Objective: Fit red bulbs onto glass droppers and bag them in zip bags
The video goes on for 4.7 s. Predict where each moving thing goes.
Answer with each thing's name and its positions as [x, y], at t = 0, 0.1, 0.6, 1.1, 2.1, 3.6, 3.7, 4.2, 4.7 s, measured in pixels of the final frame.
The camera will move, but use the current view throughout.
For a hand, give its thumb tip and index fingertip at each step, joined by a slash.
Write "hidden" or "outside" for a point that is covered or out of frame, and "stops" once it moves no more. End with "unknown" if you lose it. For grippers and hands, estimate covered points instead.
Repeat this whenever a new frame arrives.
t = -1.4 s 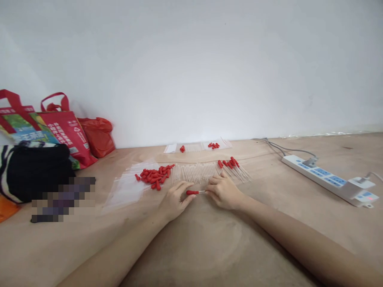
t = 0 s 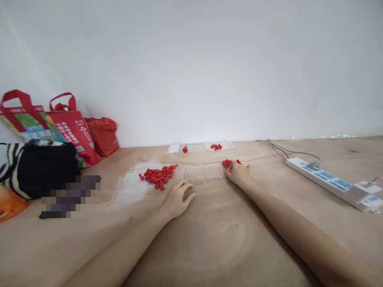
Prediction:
glass dropper tube: hidden hidden hidden [214, 174] [203, 188] [201, 194] [206, 193] hidden hidden
left hand: [193, 195]/[195, 190] [192, 192]/[192, 188] [169, 179]/[165, 177] [168, 177]/[167, 178] [192, 189]/[195, 190] [196, 195]/[199, 194] [194, 193]/[196, 184] [191, 193]/[194, 191] [189, 190]/[190, 188]
right hand: [229, 168]/[231, 169] [227, 168]/[228, 169] [227, 169]/[225, 170] [221, 181]/[216, 179] [210, 191]/[208, 192] [205, 197]/[207, 199] [208, 193]/[211, 196] [236, 167]/[238, 168] [221, 169]/[223, 174]

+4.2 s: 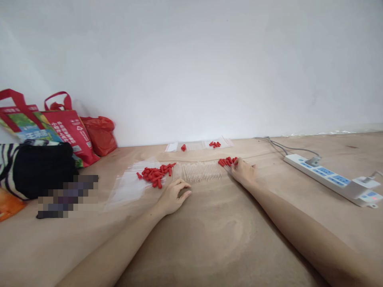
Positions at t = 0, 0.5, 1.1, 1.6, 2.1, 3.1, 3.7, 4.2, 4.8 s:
red rubber bulb: hidden hidden hidden [159, 180] [193, 192] [192, 192] [194, 198] [194, 202] [219, 158]
glass dropper tube: hidden hidden hidden [214, 176] [206, 180] [200, 191] [203, 196] [202, 199] [224, 164]
left hand: [189, 192]/[191, 189] [186, 188]/[187, 187] [155, 179]/[154, 178] [161, 182]/[155, 186] [194, 194]/[194, 194] [193, 193]/[196, 195] [196, 198]/[197, 201] [198, 201]/[199, 204] [189, 192]/[192, 185]
right hand: [234, 165]/[236, 166] [219, 167]/[222, 171] [219, 166]/[220, 169] [218, 181]/[221, 184] [214, 186]/[207, 183] [209, 193]/[202, 193] [210, 196]/[206, 199] [205, 197]/[206, 204] [224, 165]/[222, 165]

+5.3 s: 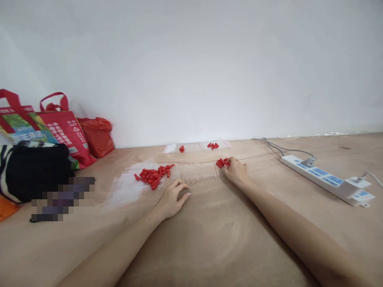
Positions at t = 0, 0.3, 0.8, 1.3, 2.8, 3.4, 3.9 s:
red rubber bulb: hidden hidden hidden hidden [154, 179] [164, 173] [187, 190]
glass dropper tube: hidden hidden hidden [211, 176] [209, 176] [209, 175] [200, 187]
left hand: [187, 194]/[190, 191] [188, 193]/[189, 191] [176, 184]/[175, 182] [160, 181]/[156, 180] [158, 176]/[159, 177] [163, 175]/[163, 174] [189, 192]/[191, 190]
right hand: [226, 166]/[227, 164] [215, 169]/[218, 171] [216, 167]/[218, 170] [216, 181]/[218, 185] [214, 181]/[216, 183] [215, 180]/[216, 182] [208, 191]/[201, 190]

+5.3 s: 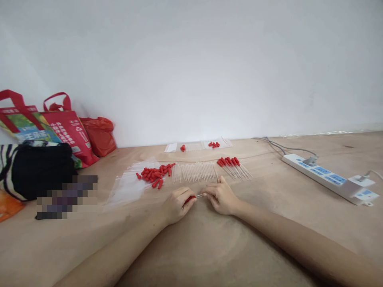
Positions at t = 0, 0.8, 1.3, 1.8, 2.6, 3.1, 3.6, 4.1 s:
red rubber bulb: [191, 199] [216, 159] [220, 163] hidden hidden hidden hidden hidden
glass dropper tube: [200, 195] [221, 166] hidden hidden hidden hidden hidden hidden
red rubber bulb: hidden hidden hidden hidden [160, 178] [187, 190] [186, 192] [186, 188]
glass dropper tube: hidden hidden hidden hidden hidden [208, 165] [203, 177] [196, 186]
left hand: [195, 199]/[196, 201] [177, 182]/[178, 178] [172, 182]/[171, 180] [173, 182]/[168, 179] [159, 179]/[162, 179] [183, 186]/[188, 185] [186, 192]/[189, 194] [187, 191]/[189, 191]
right hand: [206, 194]/[204, 199] [224, 169]/[222, 169] [229, 165]/[231, 166] [217, 169]/[220, 171] [219, 170]/[221, 172] [216, 172]/[212, 170] [209, 181]/[205, 177] [203, 189]/[199, 188]

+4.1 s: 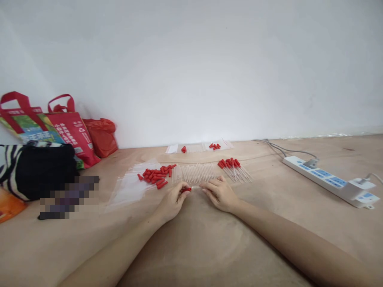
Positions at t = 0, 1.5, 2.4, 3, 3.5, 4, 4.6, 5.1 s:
red rubber bulb: [187, 189] [191, 202] [195, 179] [215, 162] [214, 162] stops
glass dropper tube: [197, 187] [199, 200] [206, 183] hidden hidden hidden [216, 171] [216, 171]
red rubber bulb: hidden hidden hidden hidden hidden hidden [166, 180] [189, 193]
left hand: [188, 192]/[190, 192] [196, 202]/[197, 206] [187, 190]/[188, 180] [187, 193]/[189, 193] [186, 193]/[188, 193] [177, 185]/[174, 188] [170, 180]/[170, 181] [192, 193]/[192, 187]
right hand: [204, 191]/[200, 189] [201, 199]/[206, 208] [211, 185]/[212, 188] [218, 168]/[221, 169] [214, 168]/[216, 171] [211, 173]/[213, 174] [210, 187]/[210, 188] [205, 191]/[201, 190]

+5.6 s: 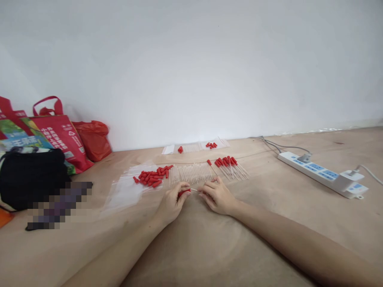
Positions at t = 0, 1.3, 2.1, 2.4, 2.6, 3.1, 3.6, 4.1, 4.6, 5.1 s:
red rubber bulb: [184, 192] [190, 199] [185, 196] [186, 199] [187, 200] [189, 201] [187, 194] [187, 194] [212, 158] [213, 163]
glass dropper tube: [196, 191] [199, 197] [199, 192] [199, 195] [200, 196] [198, 198] [197, 193] [198, 193] [218, 166] hidden
left hand: [188, 192]/[190, 187] [193, 199]/[195, 202] [191, 195]/[192, 197] [192, 198]/[192, 201] [193, 200]/[193, 204] [194, 201]/[194, 206] [192, 196]/[192, 196] [190, 195]/[192, 195] [163, 178]/[162, 174] [160, 180]/[161, 178]
right hand: [202, 195]/[199, 194] [205, 197]/[204, 199] [205, 192]/[206, 193] [205, 193]/[207, 196] [205, 193]/[208, 198] [201, 194]/[207, 204] [199, 189]/[206, 201] [202, 189]/[207, 200] [219, 167]/[219, 168] [215, 168]/[216, 170]

